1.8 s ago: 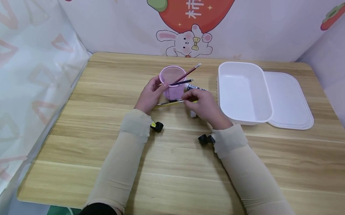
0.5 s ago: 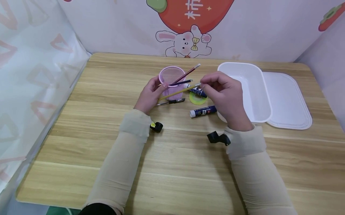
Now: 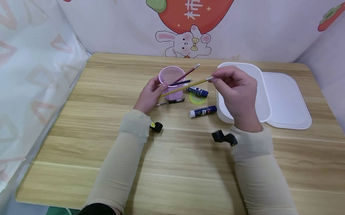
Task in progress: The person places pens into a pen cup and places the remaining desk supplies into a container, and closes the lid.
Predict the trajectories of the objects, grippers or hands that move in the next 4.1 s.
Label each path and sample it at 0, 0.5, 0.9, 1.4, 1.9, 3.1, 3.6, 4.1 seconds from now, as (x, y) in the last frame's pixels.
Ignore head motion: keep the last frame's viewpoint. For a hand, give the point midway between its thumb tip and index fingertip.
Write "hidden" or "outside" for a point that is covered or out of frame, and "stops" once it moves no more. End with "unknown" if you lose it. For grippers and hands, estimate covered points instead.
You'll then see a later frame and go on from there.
yellow pencil: (186, 87) (191, 85) (194, 77) (195, 79) (195, 79) (182, 83) stops
right hand: (214, 75) (224, 72) (228, 70) (221, 72) (221, 72) (218, 75) (209, 79) (203, 83)

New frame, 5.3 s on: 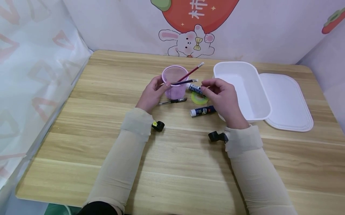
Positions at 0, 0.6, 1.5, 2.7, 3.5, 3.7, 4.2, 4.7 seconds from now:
black gel pen: (174, 102) (174, 102) (174, 102) (176, 104) (177, 102) (178, 100) (180, 100) (181, 99)
right hand: (201, 85) (187, 94) (183, 99) (183, 104) (184, 100) (185, 99) stops

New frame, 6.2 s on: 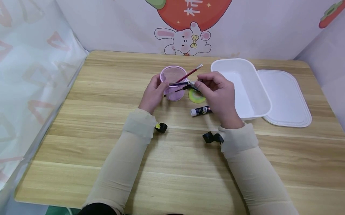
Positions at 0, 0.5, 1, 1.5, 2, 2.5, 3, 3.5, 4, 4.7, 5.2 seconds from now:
black gel pen: (182, 89) (187, 83) (193, 80) (192, 80) (178, 83) stops
right hand: (198, 79) (207, 73) (216, 68) (213, 70) (207, 73) (208, 73) (220, 72) (232, 72) (254, 69) (267, 72) (263, 81)

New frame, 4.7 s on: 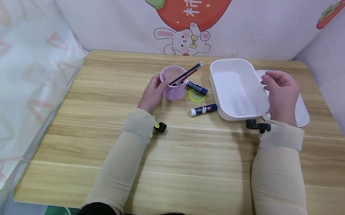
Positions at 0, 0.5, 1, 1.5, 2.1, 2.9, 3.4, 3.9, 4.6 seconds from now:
left hand: (166, 77) (166, 77) (166, 77) (166, 77) (166, 77) (159, 68) (158, 83) (173, 90) (194, 112)
right hand: (266, 72) (262, 81) (262, 82) (264, 83) stops

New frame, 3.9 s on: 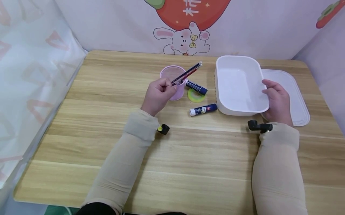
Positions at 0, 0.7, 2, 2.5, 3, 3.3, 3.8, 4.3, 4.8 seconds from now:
left hand: (172, 90) (193, 111) (193, 110) (193, 108) (193, 109) (193, 109) (192, 104) stops

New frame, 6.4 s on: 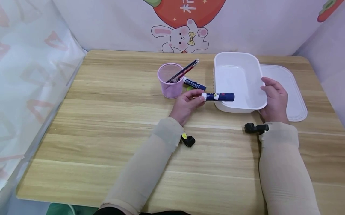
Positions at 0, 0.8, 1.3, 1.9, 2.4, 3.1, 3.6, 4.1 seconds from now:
blue glue stick with white end: (218, 97) (219, 95) (220, 96) (220, 96) (220, 95) (245, 87) stops

